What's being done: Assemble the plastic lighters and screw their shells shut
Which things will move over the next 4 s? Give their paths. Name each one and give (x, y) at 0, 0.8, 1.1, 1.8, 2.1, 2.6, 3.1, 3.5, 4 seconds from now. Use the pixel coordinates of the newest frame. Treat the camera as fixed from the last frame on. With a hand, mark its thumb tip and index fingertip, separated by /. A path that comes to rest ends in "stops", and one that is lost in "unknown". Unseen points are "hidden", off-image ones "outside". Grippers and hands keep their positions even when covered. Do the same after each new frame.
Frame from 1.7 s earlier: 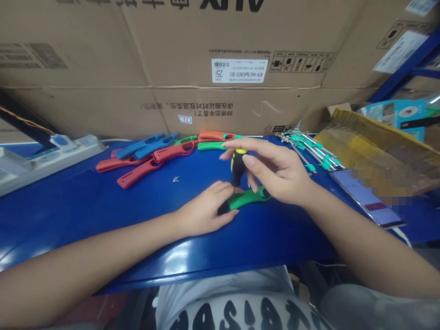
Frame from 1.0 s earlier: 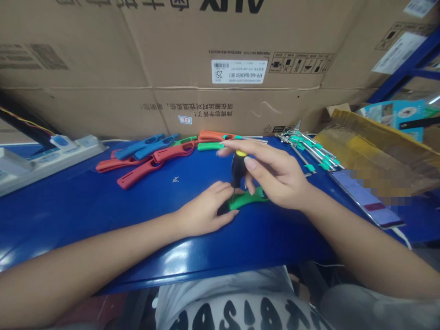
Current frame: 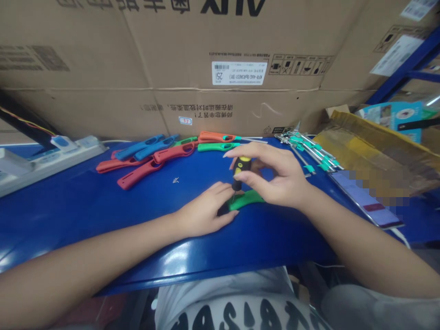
right hand: (236, 177)/(228, 160) (236, 175)/(229, 161) (245, 163)/(225, 153) (244, 170)/(227, 157) (236, 178)/(231, 162) (245, 168)/(223, 154) (241, 170)/(221, 158) (243, 173)/(222, 160) (231, 191)/(225, 175)

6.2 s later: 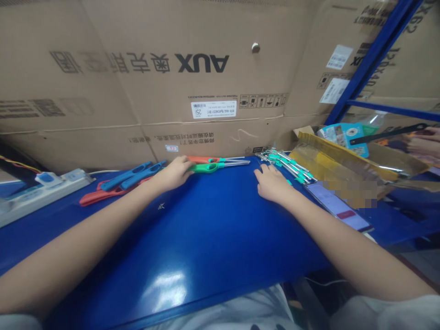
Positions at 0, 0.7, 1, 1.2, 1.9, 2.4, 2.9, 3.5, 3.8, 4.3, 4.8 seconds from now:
red lighter shell half: hidden hidden hidden hidden hidden hidden (163, 172) (212, 215) (211, 209) (213, 206) (222, 208)
red lighter shell half: hidden hidden hidden hidden hidden hidden (163, 174) (214, 217) (212, 213) (212, 211) (201, 209)
left hand: (193, 171)/(196, 170) (195, 168)/(198, 164) (192, 167)/(194, 164) (199, 172)/(199, 165) (203, 175)/(203, 167) unknown
right hand: (261, 183)/(257, 175) (261, 183)/(256, 174) (264, 183)/(257, 174) (264, 182)/(258, 173) (258, 182)/(254, 174) (243, 176)/(249, 184) (245, 175)/(241, 177) (229, 222)/(233, 216) (232, 215)/(237, 209) (233, 210)/(239, 203) (238, 199)/(246, 202)

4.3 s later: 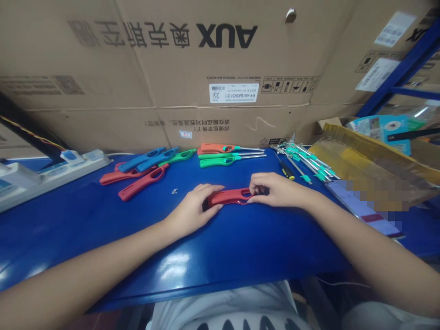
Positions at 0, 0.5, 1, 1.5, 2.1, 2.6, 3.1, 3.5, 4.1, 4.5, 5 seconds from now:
red lighter shell half: (230, 195) (240, 198) (236, 214) (234, 208) (233, 208) (231, 204) (231, 204) (231, 204) (230, 204) (230, 205) (222, 212)
red lighter shell half: (227, 200) (215, 197) (228, 193) (228, 193) (228, 191) (226, 188) (226, 188) (226, 188) (226, 188) (226, 188) (219, 194)
metal lighter tube with wires and teal tip: hidden hidden hidden hidden hidden hidden hidden hidden hidden (302, 156) (288, 156)
left hand: (220, 205)/(226, 190) (219, 202)/(222, 187) (221, 207)/(227, 197) (216, 205)/(224, 199) (227, 218)/(226, 205) (222, 212)/(223, 202) (220, 216)/(217, 204) (220, 215)/(216, 205) (220, 215)/(215, 205) (220, 215)/(216, 205) (209, 224)/(205, 216)
right hand: (247, 201)/(254, 195) (253, 190)/(261, 194) (251, 203)/(250, 196) (251, 202)/(246, 200) (248, 200)/(245, 199) (284, 159)/(283, 157) (297, 158)/(300, 153) (299, 171)/(298, 165) (300, 164)/(301, 157) (297, 169)/(303, 160) (276, 153)/(285, 161)

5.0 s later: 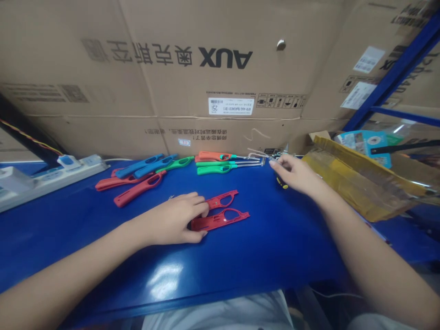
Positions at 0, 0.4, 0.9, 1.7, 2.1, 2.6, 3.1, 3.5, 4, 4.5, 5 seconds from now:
metal lighter tube with wires and teal tip: (282, 166) (265, 184) (255, 197) (250, 212) (251, 213) (253, 214) (253, 214) (254, 215) (252, 218) stops
left hand: (205, 232)/(201, 223) (193, 232)/(194, 224) (215, 214)/(215, 195) (211, 213)/(212, 212) (210, 215)/(214, 213) (210, 217)/(215, 213) (209, 216)/(217, 210) (208, 219)/(213, 217) (208, 219)/(213, 217) (208, 219)/(211, 220) (206, 219)/(209, 219)
right hand: (270, 163)/(279, 170) (249, 183)/(249, 187) (243, 200)/(237, 196) (239, 218)/(234, 218) (243, 217)/(239, 220) (244, 218)/(239, 222) (245, 217)/(241, 221) (246, 220)/(242, 222) (245, 219)/(251, 225) (244, 221)/(251, 226) (251, 227)/(251, 235)

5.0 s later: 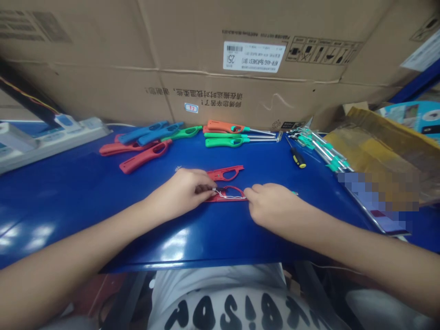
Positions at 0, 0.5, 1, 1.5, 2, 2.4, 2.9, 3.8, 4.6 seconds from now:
right hand: (260, 203)/(260, 211) (225, 202)/(224, 200) (225, 202)/(222, 201) (226, 203)/(225, 202) (233, 205)/(226, 203) (229, 203)/(223, 200) (235, 189)/(238, 187) (238, 193)/(240, 194) (238, 187)/(236, 197)

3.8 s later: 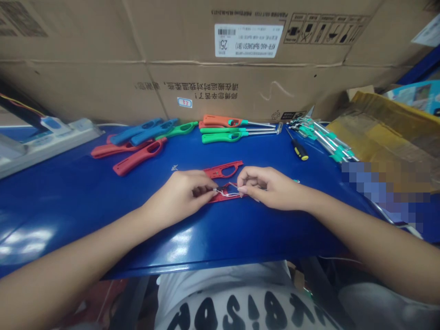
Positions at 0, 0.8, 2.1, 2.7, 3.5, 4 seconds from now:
left hand: (216, 193)/(220, 192) (218, 192)/(220, 192) (222, 198)/(228, 196) (220, 205)/(220, 200) (220, 204)/(229, 197) (218, 203)/(230, 199)
right hand: (237, 190)/(240, 191) (237, 185)/(236, 195) (235, 192)/(231, 196) (236, 193)/(232, 191) (241, 191)/(241, 193) (249, 202)/(242, 201)

